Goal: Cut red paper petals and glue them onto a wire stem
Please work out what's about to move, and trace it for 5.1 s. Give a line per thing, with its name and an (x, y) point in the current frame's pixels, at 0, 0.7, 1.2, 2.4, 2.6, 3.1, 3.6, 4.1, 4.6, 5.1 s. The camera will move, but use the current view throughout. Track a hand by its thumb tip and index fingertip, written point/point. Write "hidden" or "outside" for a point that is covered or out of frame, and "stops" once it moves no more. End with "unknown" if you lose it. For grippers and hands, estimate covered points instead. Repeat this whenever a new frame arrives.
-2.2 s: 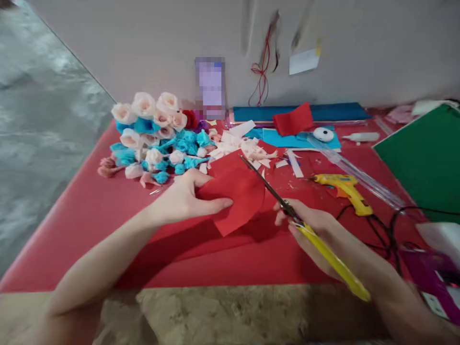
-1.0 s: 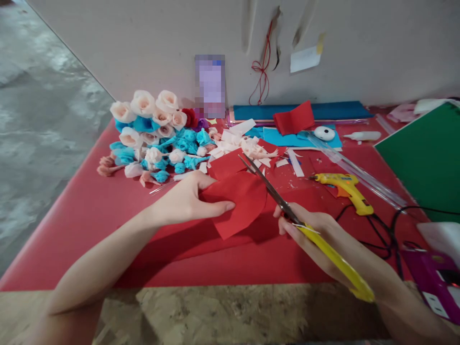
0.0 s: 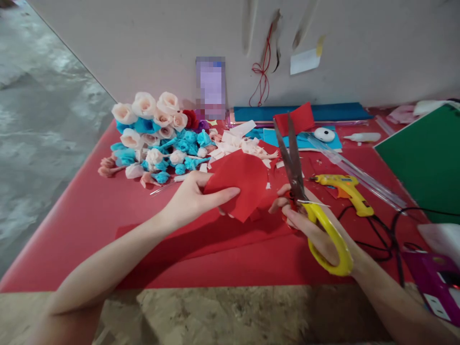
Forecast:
scissors with yellow and red handles: (300, 195) (312, 191) (302, 199) (280, 228) (282, 228) (281, 229) (279, 228) (286, 220) (280, 228) (279, 228)
folded red paper petal stack: (240, 187) (260, 215) (256, 222) (228, 191) (230, 193) (230, 195) (230, 194) stops
left hand: (237, 191)/(231, 206) (266, 234)/(265, 226) (263, 226)/(261, 224) (236, 192)/(230, 193) (237, 194)/(230, 192) (236, 193)/(229, 190) (238, 194)/(229, 198) (240, 193)/(233, 197) (237, 190)/(232, 195) (235, 188)/(229, 191)
right hand: (282, 207)/(279, 198) (280, 210)/(284, 204) (273, 223)/(279, 201) (271, 234)/(263, 239) (272, 235)/(265, 240) (271, 234)/(267, 241) (268, 235)/(267, 240) (273, 228)/(265, 228) (270, 232)/(262, 241) (271, 234)/(267, 243)

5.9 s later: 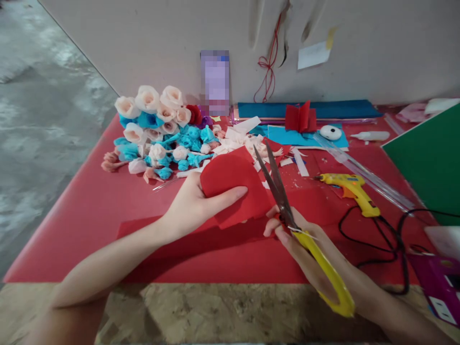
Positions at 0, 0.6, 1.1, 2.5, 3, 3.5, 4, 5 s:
scissors with yellow and red handles: (289, 220) (286, 225) (288, 222) (338, 193) (315, 190) (290, 222) (315, 198) (283, 225)
folded red paper petal stack: (234, 191) (243, 200) (244, 201) (265, 208) (264, 215) (254, 259) (266, 226) (233, 175)
left hand: (244, 187)/(237, 189) (253, 199)/(250, 200) (255, 202)/(253, 198) (259, 211)/(262, 201) (249, 206)/(261, 197) (259, 259)/(224, 242) (266, 227)/(259, 243) (234, 177)/(225, 205)
right hand: (276, 227)/(270, 234) (274, 233)/(269, 240) (276, 226)/(281, 241) (292, 210)/(305, 196) (279, 217)/(289, 215) (276, 251)/(274, 230) (283, 222)/(292, 205) (275, 226)/(266, 232)

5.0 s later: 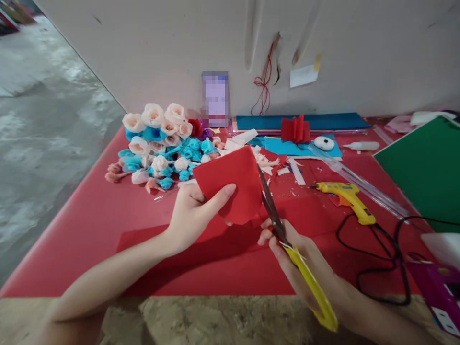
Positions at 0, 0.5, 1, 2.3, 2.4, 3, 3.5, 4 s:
scissors with yellow and red handles: (280, 233) (281, 234) (283, 232) (279, 229) (277, 228) (283, 227) (284, 227) (285, 219)
folded red paper petal stack: (232, 186) (239, 192) (240, 193) (240, 192) (239, 191) (249, 208) (252, 210) (245, 199)
left hand: (232, 188)/(224, 215) (238, 196)/(227, 220) (239, 196)/(223, 220) (241, 194)/(235, 217) (240, 192)/(234, 216) (250, 209)/(250, 222) (253, 210)/(256, 223) (246, 199)/(249, 209)
right hand: (273, 234)/(264, 241) (271, 231)/(265, 243) (274, 231)/(268, 244) (267, 237)/(263, 240) (265, 240)/(260, 236) (270, 237)/(265, 241) (271, 233)/(269, 244) (270, 229)/(263, 228)

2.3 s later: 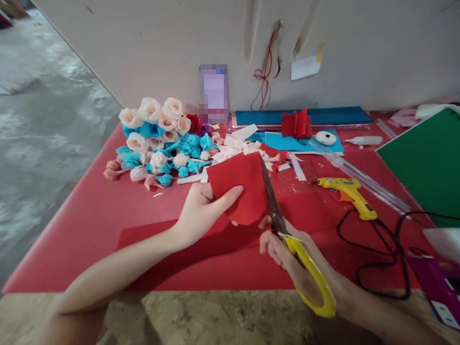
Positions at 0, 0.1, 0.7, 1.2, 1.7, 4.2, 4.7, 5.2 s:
scissors with yellow and red handles: (279, 225) (277, 224) (283, 223) (284, 223) (285, 214) (358, 197) (347, 195) (351, 194)
folded red paper petal stack: (239, 188) (238, 187) (249, 203) (252, 205) (245, 195) (284, 217) (270, 222) (271, 214)
left hand: (240, 190)/(234, 213) (239, 188)/(233, 211) (249, 204)/(249, 218) (253, 206)/(256, 219) (245, 195)/(248, 204) unknown
right hand: (267, 233)/(263, 236) (265, 236)/(260, 232) (270, 233)/(265, 237) (271, 229)/(269, 240) (270, 224)/(263, 224) (298, 217)/(315, 197) (294, 219)/(305, 199) (295, 208)/(309, 195)

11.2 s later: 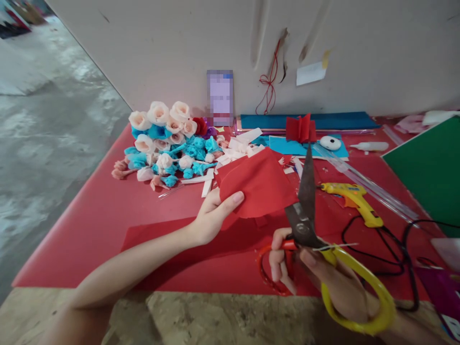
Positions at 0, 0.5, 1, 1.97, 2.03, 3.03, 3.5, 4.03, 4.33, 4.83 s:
scissors with yellow and red handles: hidden hidden (307, 240) (316, 231) (325, 226) (254, 243) (250, 247) (248, 250) stops
folded red paper petal stack: (257, 187) (256, 185) (265, 200) (263, 202) (264, 202) (207, 198) (177, 209) (182, 205) (187, 200) (180, 208)
long red paper strip: (226, 237) (226, 237) (226, 237) (226, 237) (226, 237) (226, 237) (226, 237) (226, 237) (214, 242) (216, 237)
left hand: (240, 194)/(245, 202) (237, 193)/(244, 200) (248, 206)/(247, 220) (247, 205)/(248, 218) (247, 204)/(248, 218) (198, 197)/(181, 206) (174, 202)/(158, 206) (181, 199)/(185, 200) (181, 193)/(180, 195) (180, 208)/(178, 211)

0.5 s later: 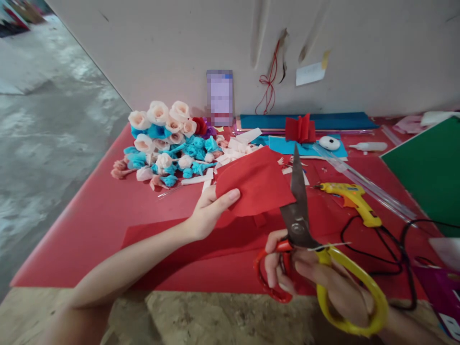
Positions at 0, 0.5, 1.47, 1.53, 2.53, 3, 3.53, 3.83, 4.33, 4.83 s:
scissors with yellow and red handles: hidden (306, 238) (315, 230) (324, 225) (253, 242) (249, 246) (247, 250) stops
folded red paper petal stack: (255, 185) (264, 200) (262, 202) (263, 202) (206, 198) (177, 209) (182, 205) (186, 199) (179, 208) (184, 198)
long red paper strip: (226, 237) (226, 237) (226, 237) (226, 237) (226, 237) (226, 237) (226, 237) (214, 241) (215, 237) (221, 228)
left hand: (236, 192)/(243, 200) (247, 205)/(246, 219) (246, 204)/(247, 218) (247, 204)/(248, 218) (198, 196)/(180, 206) (174, 201)/(157, 206) (180, 198)/(185, 200) (181, 193)/(179, 194) (179, 208)/(177, 210) (177, 201)/(185, 200)

